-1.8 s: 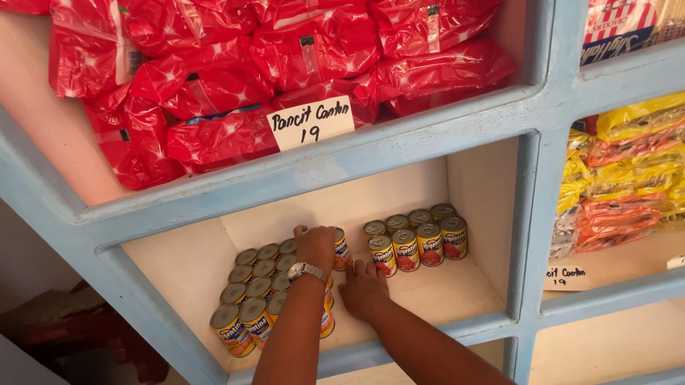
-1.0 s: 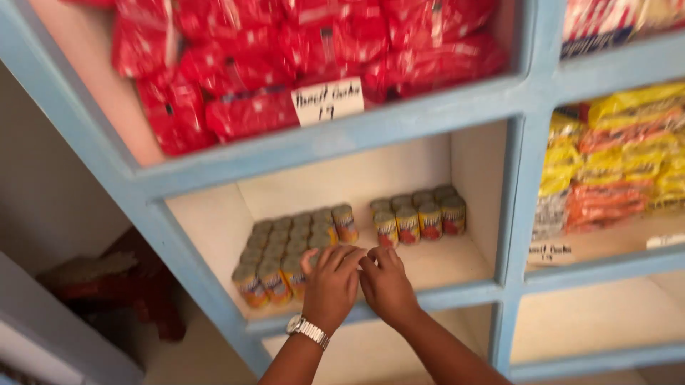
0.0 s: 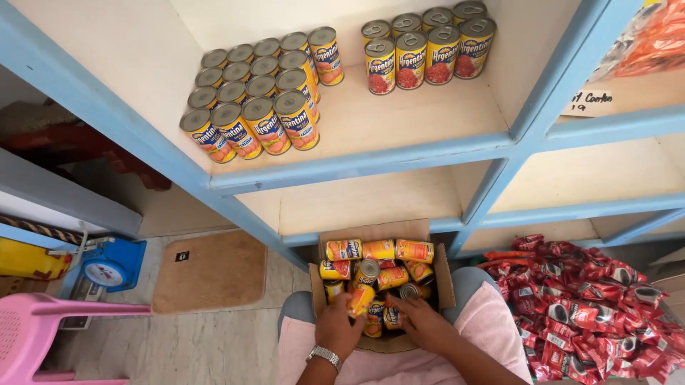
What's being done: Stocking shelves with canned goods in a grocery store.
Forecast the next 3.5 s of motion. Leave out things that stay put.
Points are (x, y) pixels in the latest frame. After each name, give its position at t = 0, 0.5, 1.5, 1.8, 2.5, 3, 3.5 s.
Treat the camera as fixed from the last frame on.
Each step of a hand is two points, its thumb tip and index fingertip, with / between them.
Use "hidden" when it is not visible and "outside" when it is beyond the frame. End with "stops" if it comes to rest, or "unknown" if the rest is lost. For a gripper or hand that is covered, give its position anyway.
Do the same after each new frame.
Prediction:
yellow Argentina can: (361, 299) (380, 297) (392, 308) (392, 314) (393, 306) stops
left hand: (363, 317)/(350, 295) (364, 301)/(359, 298) (381, 324)/(372, 305) (381, 323)/(374, 309) (377, 321)/(373, 309) (375, 321)/(371, 310) (374, 318)/(372, 302)
right hand: (398, 318)/(387, 294) (407, 302)/(401, 286) (397, 322)/(395, 299) (402, 322)/(400, 295) (412, 306)/(409, 294) (411, 305)/(405, 298) (410, 303)/(408, 300)

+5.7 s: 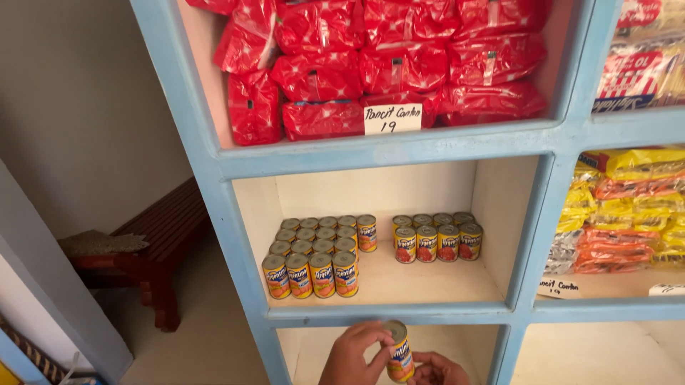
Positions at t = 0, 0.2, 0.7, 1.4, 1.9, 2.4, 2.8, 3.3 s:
yellow Argentina can: (398, 352) (394, 319) (387, 278) (375, 273) (375, 261) (372, 248) stops
left hand: (390, 350)/(386, 342) (387, 316)/(382, 310) (382, 270)/(378, 268) (374, 268)/(372, 264) (374, 258)/(376, 250) (380, 254)/(373, 238) (367, 248)/(370, 238) (365, 245)/(369, 237)
right hand: (414, 380)/(408, 360) (406, 346)/(403, 324) (401, 300)/(399, 285) (391, 292)/(392, 283) (386, 293)/(384, 276) (387, 284)/(378, 264) (386, 283)/(377, 262) (383, 281)/(376, 261)

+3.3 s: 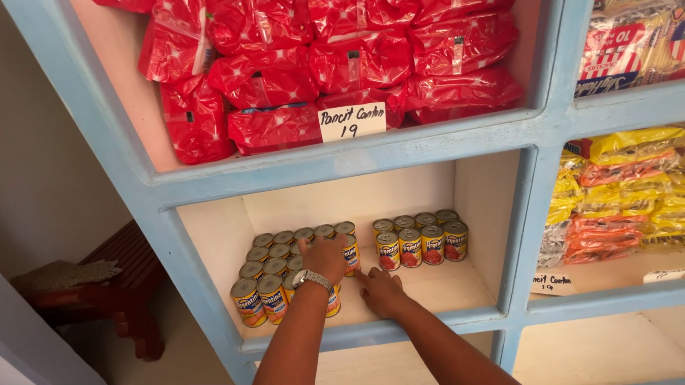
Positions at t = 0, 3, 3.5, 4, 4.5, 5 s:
right hand: (363, 293)/(356, 271) outside outside outside outside outside

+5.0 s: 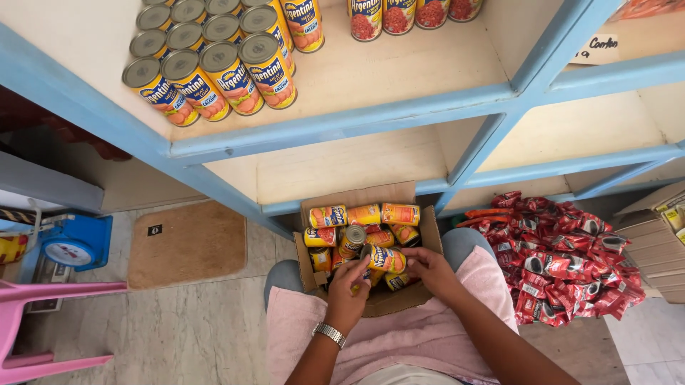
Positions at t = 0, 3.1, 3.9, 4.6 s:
yellow Argentina can: (384, 260) (368, 212) (345, 91) (330, 67)
left hand: (367, 282)/(368, 257) (353, 212)/(351, 201) (322, 104)/(311, 84) (318, 68)/(309, 56)

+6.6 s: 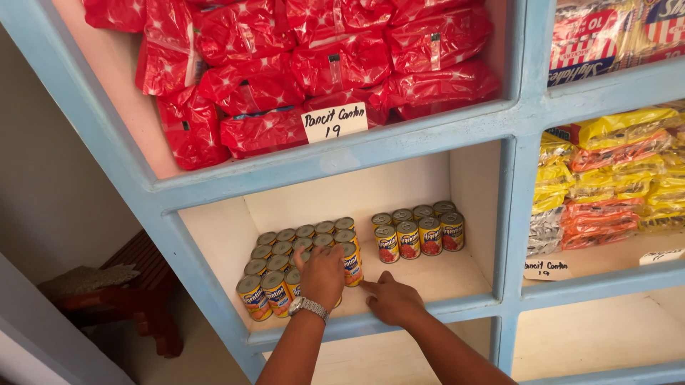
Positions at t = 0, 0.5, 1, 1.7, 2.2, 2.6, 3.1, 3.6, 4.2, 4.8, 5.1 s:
left hand: (339, 258)/(341, 259) (346, 265)/(352, 257) outside outside outside outside outside outside outside outside outside
right hand: (371, 302)/(360, 282) (373, 288)/(365, 267) outside/(415, 375) outside outside outside outside outside outside outside outside

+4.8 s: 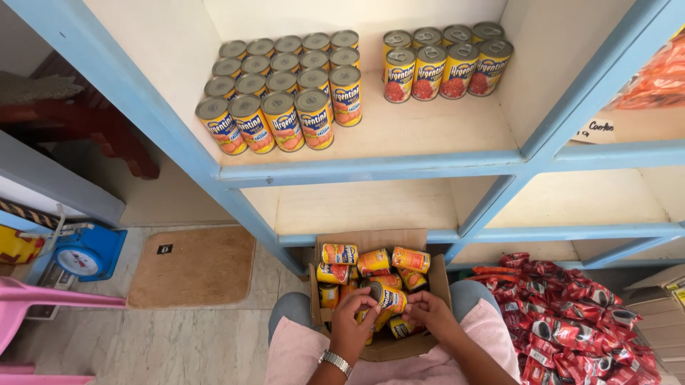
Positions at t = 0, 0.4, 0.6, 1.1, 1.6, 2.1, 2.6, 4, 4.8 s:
yellow Argentina can: (389, 297) (388, 288) (389, 285) (390, 270) (391, 204) (377, 153) (354, 131) (341, 124) (345, 121)
left hand: (376, 307)/(372, 303) (376, 295)/(371, 289) (380, 293)/(373, 288) (382, 278)/(378, 272) (378, 222)/(373, 213) (362, 166)/(354, 158) (343, 129)/(342, 120) (361, 162)/(348, 118) (354, 270)/(358, 244)
right hand: (407, 306)/(406, 302) (411, 297)/(408, 296) (410, 296)/(410, 288) (406, 272)/(406, 258) (408, 224)/(412, 202) (393, 181)/(395, 156) (365, 156)/(373, 140) (369, 157)/(360, 137) (389, 244)/(382, 212)

